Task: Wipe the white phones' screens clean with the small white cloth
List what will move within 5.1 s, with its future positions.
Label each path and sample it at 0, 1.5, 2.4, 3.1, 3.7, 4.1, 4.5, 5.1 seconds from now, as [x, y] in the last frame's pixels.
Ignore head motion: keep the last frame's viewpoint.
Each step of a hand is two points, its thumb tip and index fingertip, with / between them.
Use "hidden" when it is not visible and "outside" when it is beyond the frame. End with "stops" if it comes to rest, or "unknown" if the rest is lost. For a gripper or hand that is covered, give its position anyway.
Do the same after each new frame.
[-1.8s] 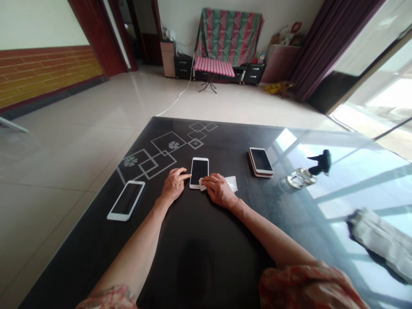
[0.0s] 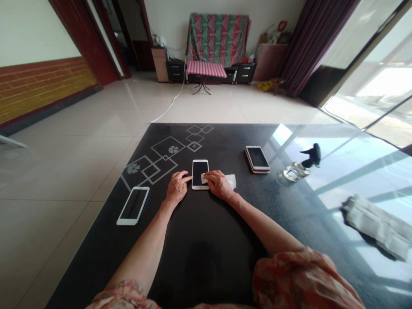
small white cloth: [228, 180] [219, 165] [216, 166] [217, 166] [215, 164] [218, 171] [215, 165] [219, 175]
right hand: [209, 180]/[202, 179] [200, 166]/[196, 166] [199, 168]/[192, 166] [201, 165]/[194, 163] [199, 164]/[192, 163] [200, 171]/[193, 169] [198, 164]/[192, 162] [200, 174]/[193, 172]

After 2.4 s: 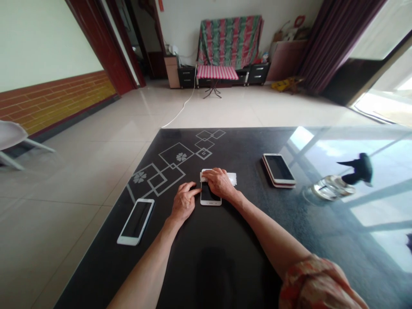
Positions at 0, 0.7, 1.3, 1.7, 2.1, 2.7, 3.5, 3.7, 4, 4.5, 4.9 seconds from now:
small white cloth: [229, 178] [229, 177] [228, 175] [231, 184] [227, 176] [232, 189] [230, 189] [232, 196] [228, 184] [230, 191] [233, 198]
left hand: [189, 195]/[202, 189] [191, 195]/[203, 190] [192, 194]/[204, 190] [192, 194]/[204, 190] [192, 195]/[203, 191] [192, 195]/[203, 191] [191, 194]/[201, 193] [190, 193]/[200, 193] [191, 195]/[201, 195] [190, 205]/[202, 201] [191, 205]/[202, 201]
right hand: [209, 179]/[201, 177] [211, 175]/[203, 173] [208, 174]/[201, 172] [209, 182]/[201, 180] [207, 174]/[200, 172] [209, 187]/[201, 183] [207, 187]/[200, 184] [208, 193]/[201, 190] [207, 181]/[201, 181] [207, 188]/[200, 186] [208, 196]/[201, 192]

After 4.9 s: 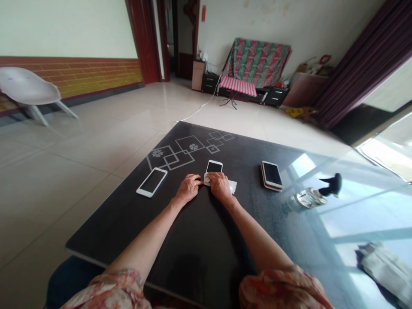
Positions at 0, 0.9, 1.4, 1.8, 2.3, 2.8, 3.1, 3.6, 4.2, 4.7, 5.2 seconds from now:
small white cloth: [230, 185] [228, 189] [229, 181] [230, 187] [231, 187] [232, 193] [229, 191] [243, 196] [233, 191] [234, 192] [239, 192]
right hand: [211, 179]/[206, 176] [208, 180]/[204, 178] [212, 173]/[207, 173] [212, 178]/[207, 177] [213, 177]/[208, 176] [214, 184]/[206, 182] [210, 183]/[201, 180] [225, 187]/[217, 182] [213, 184]/[207, 180] [213, 184]/[208, 180] [220, 182]/[214, 179]

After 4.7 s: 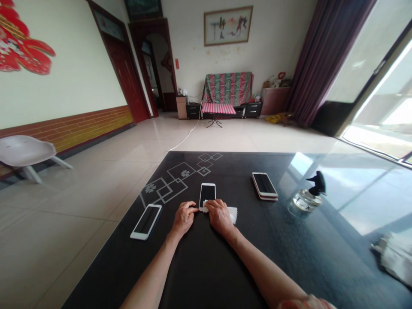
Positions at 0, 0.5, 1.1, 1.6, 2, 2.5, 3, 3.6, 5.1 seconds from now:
small white cloth: [230, 213] [236, 211] [226, 210] [230, 211] [226, 208] [225, 205] [232, 202] [223, 194] [223, 188]
right hand: [209, 209]/[202, 205] [215, 205]/[209, 203] [206, 206]/[201, 206] [210, 202]/[206, 201] [207, 201]/[203, 201] [207, 198]/[202, 199] [215, 194]/[210, 195] [208, 188]/[204, 189] [208, 185]/[202, 185]

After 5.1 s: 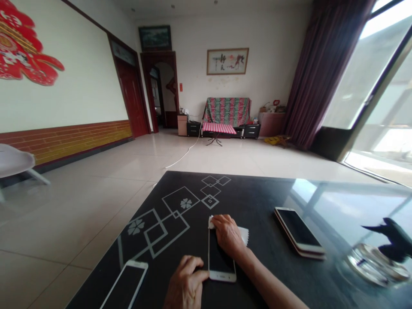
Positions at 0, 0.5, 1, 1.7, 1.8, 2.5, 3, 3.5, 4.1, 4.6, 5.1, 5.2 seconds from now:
small white cloth: [239, 233] [242, 236] [253, 240] [257, 248] [254, 241] [256, 251] [250, 235] [252, 235] [255, 240] [255, 241] [257, 251] [256, 248]
left hand: [197, 278]/[214, 277] [196, 278]/[213, 279] [200, 275]/[214, 276] [201, 275]/[213, 280] [201, 275]/[212, 280] [199, 274]/[213, 275] [199, 274]/[213, 274] [205, 283]/[211, 276] [205, 274]/[211, 275] stops
right hand: [218, 226]/[209, 226] [219, 229]/[209, 226] [230, 230]/[221, 226] [235, 242]/[225, 239] [233, 234]/[223, 233] [234, 248]/[224, 246] [231, 230]/[221, 229] [231, 233]/[223, 231] [233, 233]/[222, 230] [231, 234]/[222, 231] [229, 255]/[224, 256] [228, 249]/[223, 251]

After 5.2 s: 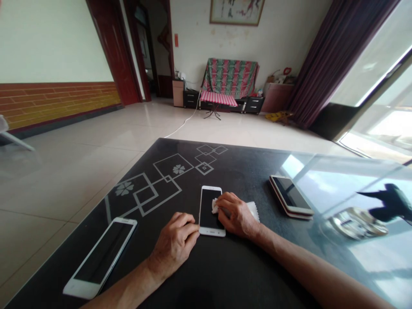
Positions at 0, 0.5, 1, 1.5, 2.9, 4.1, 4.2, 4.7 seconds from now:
small white cloth: [249, 209] [248, 205] [242, 212] [241, 207] [238, 201] [235, 198] [235, 197] [238, 217]
right hand: [220, 209]/[215, 211] [220, 200]/[214, 200] [212, 215]/[206, 214] [214, 212]/[205, 206] [211, 204]/[203, 200] [210, 198]/[202, 196] [209, 196]/[202, 194] [212, 223]/[201, 217]

